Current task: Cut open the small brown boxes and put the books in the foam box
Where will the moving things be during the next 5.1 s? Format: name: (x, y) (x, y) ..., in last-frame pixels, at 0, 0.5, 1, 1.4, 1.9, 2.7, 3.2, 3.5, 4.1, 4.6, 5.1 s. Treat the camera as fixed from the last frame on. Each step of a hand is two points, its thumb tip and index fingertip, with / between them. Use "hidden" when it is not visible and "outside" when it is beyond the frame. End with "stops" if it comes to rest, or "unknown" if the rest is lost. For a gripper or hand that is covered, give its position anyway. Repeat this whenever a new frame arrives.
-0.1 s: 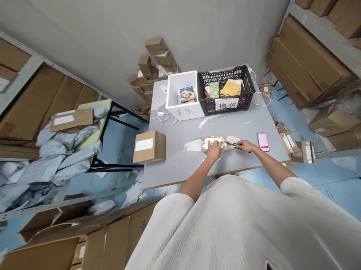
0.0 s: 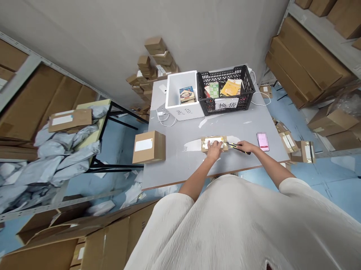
black and yellow utility knife: (237, 147) (238, 142) (235, 145) (234, 144) (236, 139) (226, 141) (231, 139) (231, 137) (233, 143) (230, 143) (235, 151)
left hand: (221, 150)/(222, 143) (217, 143)/(218, 134) (216, 142)/(219, 134) (217, 143)/(219, 134) (218, 145)/(217, 137) (216, 149)/(216, 144) (230, 149)/(224, 137) (219, 155)/(222, 140) (217, 150)/(219, 144) stops
right hand: (234, 148)/(238, 150) (239, 143)/(238, 145) (237, 148)/(233, 143) (235, 147)/(232, 142) (237, 142)/(236, 137) (226, 145)/(226, 143) (230, 143)/(232, 142) (230, 141)/(232, 140) (232, 143)/(234, 146) (231, 145)/(232, 146) (232, 151)/(236, 154)

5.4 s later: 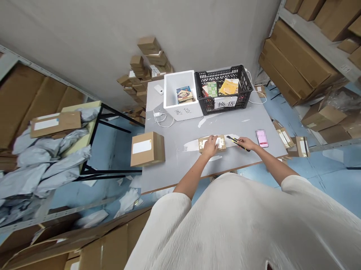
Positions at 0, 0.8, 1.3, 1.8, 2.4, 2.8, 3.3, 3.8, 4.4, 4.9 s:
small brown cardboard box: (212, 143) (212, 144) (213, 144) (213, 145) (220, 144) (220, 142) (221, 145) (219, 142) stops
black and yellow utility knife: (237, 142) (233, 143) (236, 139) (227, 140) (235, 136) (235, 141) (236, 134) (225, 136) (219, 142) (219, 141)
left hand: (217, 145)/(218, 137) (215, 143)/(215, 136) (215, 144)/(216, 138) (210, 155)/(203, 143) (212, 146)/(205, 139) (214, 153)/(208, 144) (209, 146)/(207, 142) (211, 149)/(213, 146) (212, 150)/(215, 147) (212, 150)/(214, 149)
right hand: (235, 142)/(237, 144) (234, 145)/(231, 141) (238, 141)/(237, 137) (227, 143)/(228, 141) (234, 139)/(235, 138) (233, 142)/(234, 142) (235, 137)/(235, 136) (228, 138)/(225, 138) (218, 142)/(219, 143) (218, 141)/(220, 143)

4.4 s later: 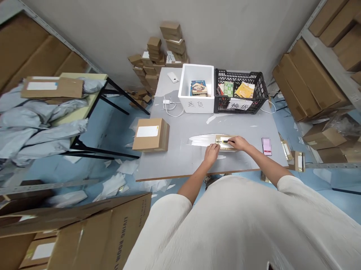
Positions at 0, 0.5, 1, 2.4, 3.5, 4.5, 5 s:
black and yellow utility knife: (228, 142) (228, 141) (228, 141) (258, 144) (247, 142) (250, 148) (250, 148)
left hand: (219, 148)/(222, 147) (218, 149)/(221, 148) (219, 148)/(220, 148) (219, 148)/(220, 146) (230, 151)/(233, 144) (231, 150)/(234, 142) (231, 143)/(233, 138)
right hand: (227, 142)/(227, 144) (228, 141)/(228, 143) (228, 142)/(229, 145) (258, 144)/(257, 146) (250, 142)/(247, 142) (251, 150)/(252, 152) (250, 149)/(247, 147)

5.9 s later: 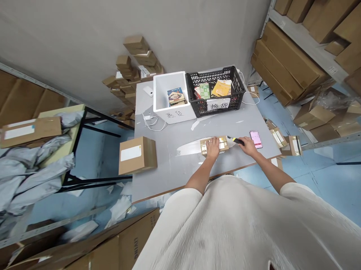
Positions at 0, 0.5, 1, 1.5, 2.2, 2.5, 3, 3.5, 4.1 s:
black and yellow utility knife: (237, 141) (228, 137) (223, 138) (226, 138) (226, 147) (228, 145) (228, 145) (229, 147) (231, 148)
left hand: (216, 145)/(219, 138) (220, 152)/(219, 142) (209, 149)/(206, 145) (219, 145)/(213, 138) (215, 153)/(215, 144) (215, 154)/(215, 147) (214, 155)/(215, 148) (215, 155)/(215, 148) (218, 153)/(217, 146)
right hand: (239, 144)/(237, 139) (228, 141)/(227, 137) (223, 141)/(223, 138) (225, 141)/(227, 141) (222, 143)/(224, 146) (228, 145)/(231, 148) (228, 145)/(229, 146) (229, 148)/(231, 150) (230, 148)/(233, 151)

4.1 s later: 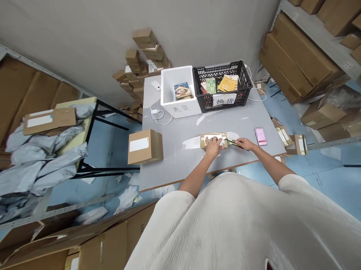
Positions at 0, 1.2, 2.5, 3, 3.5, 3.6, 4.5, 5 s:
black and yellow utility knife: (235, 143) (236, 143) (240, 136) (243, 138) stops
left hand: (222, 148)/(222, 141) (218, 141)/(219, 133) (215, 146)/(213, 139) (209, 151)/(209, 145) (209, 147)/(206, 141) (209, 147)/(203, 138) (207, 148)/(206, 142) (210, 155)/(213, 147)
right hand: (234, 143)/(238, 147) (237, 145)/(235, 142) (241, 140)/(242, 137) (242, 141)/(245, 140) (232, 137)/(231, 134) (228, 139)/(227, 133) (222, 132)/(221, 131) (221, 141)/(220, 134)

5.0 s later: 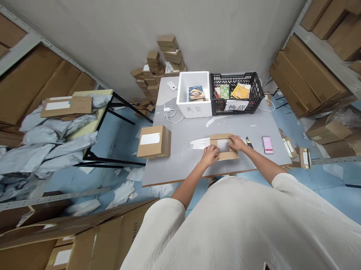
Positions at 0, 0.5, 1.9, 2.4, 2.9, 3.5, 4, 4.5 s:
white foam wrap pouch: (223, 145) (223, 145) (216, 146) (216, 147) (219, 145) (251, 132) (245, 146) (245, 145)
left hand: (217, 157)/(221, 150) (215, 157)/(211, 148) (218, 156)/(215, 138) (219, 156)/(215, 138) (219, 156)/(214, 137) (220, 152)/(213, 140) (219, 153)/(215, 149) (218, 152)/(220, 152)
right hand: (229, 145)/(228, 138) (228, 146)/(228, 137) (224, 145)/(223, 143) (224, 144)/(222, 142) (228, 142)/(226, 142) (256, 132)/(255, 132) (248, 146)/(248, 146) (235, 147)/(231, 142)

